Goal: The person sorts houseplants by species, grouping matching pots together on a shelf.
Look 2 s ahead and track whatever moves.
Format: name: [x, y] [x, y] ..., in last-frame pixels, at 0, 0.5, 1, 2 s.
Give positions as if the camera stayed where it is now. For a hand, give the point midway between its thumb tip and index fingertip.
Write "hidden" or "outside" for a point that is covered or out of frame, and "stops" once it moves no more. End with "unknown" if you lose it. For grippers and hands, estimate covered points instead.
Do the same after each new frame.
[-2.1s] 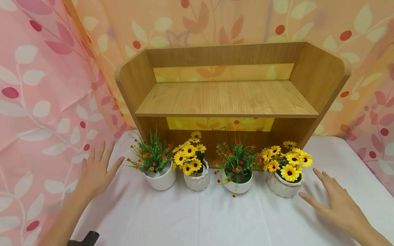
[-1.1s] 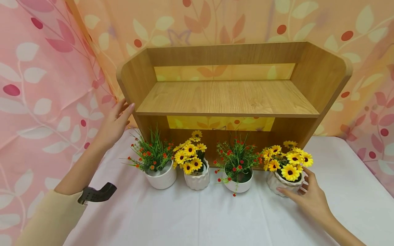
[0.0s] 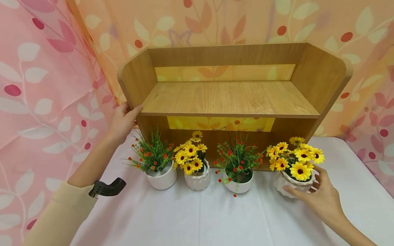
yellow daisies in white ribbed pot: [295, 172] [302, 166] [303, 144] [282, 83]
right hand: [301, 176] [307, 170] [309, 147] [285, 87]

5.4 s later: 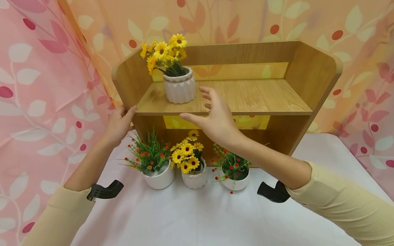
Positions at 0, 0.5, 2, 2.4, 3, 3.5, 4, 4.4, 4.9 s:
yellow daisies in white ribbed pot: [191, 163] [191, 163] [191, 163] [190, 163] [191, 164] [188, 164] [188, 158] [188, 150] [194, 134]
right hand: [190, 99] [191, 139] [195, 171] [193, 170] [193, 172] [191, 172] [192, 167] [193, 159] [200, 144]

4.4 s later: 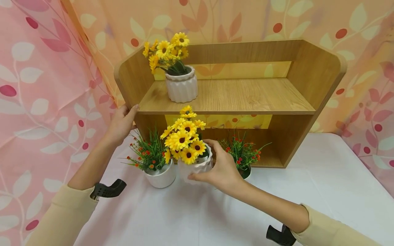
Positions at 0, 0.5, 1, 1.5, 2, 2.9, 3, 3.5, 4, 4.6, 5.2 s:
yellow daisies in white ribbed pot: [191, 149] [196, 133] [205, 110] [218, 80] [232, 62] [251, 57] [252, 59] [252, 65] stops
right hand: [195, 159] [202, 144] [212, 120] [223, 93] [237, 72] [256, 63] [258, 64] [259, 70] [272, 71] [269, 97] [261, 142]

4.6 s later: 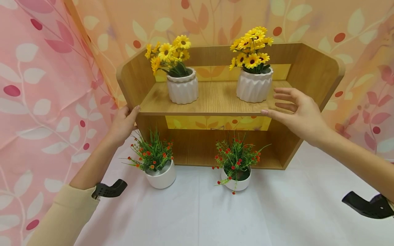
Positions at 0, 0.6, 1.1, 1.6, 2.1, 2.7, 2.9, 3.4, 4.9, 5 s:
red-flowered grass in short white pot: [236, 165] [236, 165] [236, 165] [236, 165] [234, 164] [214, 146] [204, 140] [191, 136] stops
right hand: [270, 99] [261, 144] [251, 170] [244, 182] [242, 182] [222, 162] [211, 154] [197, 148] [165, 175] [163, 176]

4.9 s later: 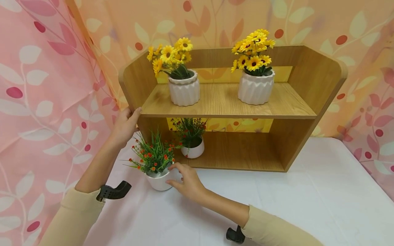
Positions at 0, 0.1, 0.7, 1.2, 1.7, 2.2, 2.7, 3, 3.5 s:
red-flowered grass in smooth white pot: [157, 164] [157, 164] [155, 168] [161, 178] [180, 182] [206, 178] [228, 165] [234, 155] [239, 144]
right hand: [166, 177] [164, 178] [162, 182] [172, 191] [193, 195] [218, 192] [238, 180] [244, 171] [248, 156]

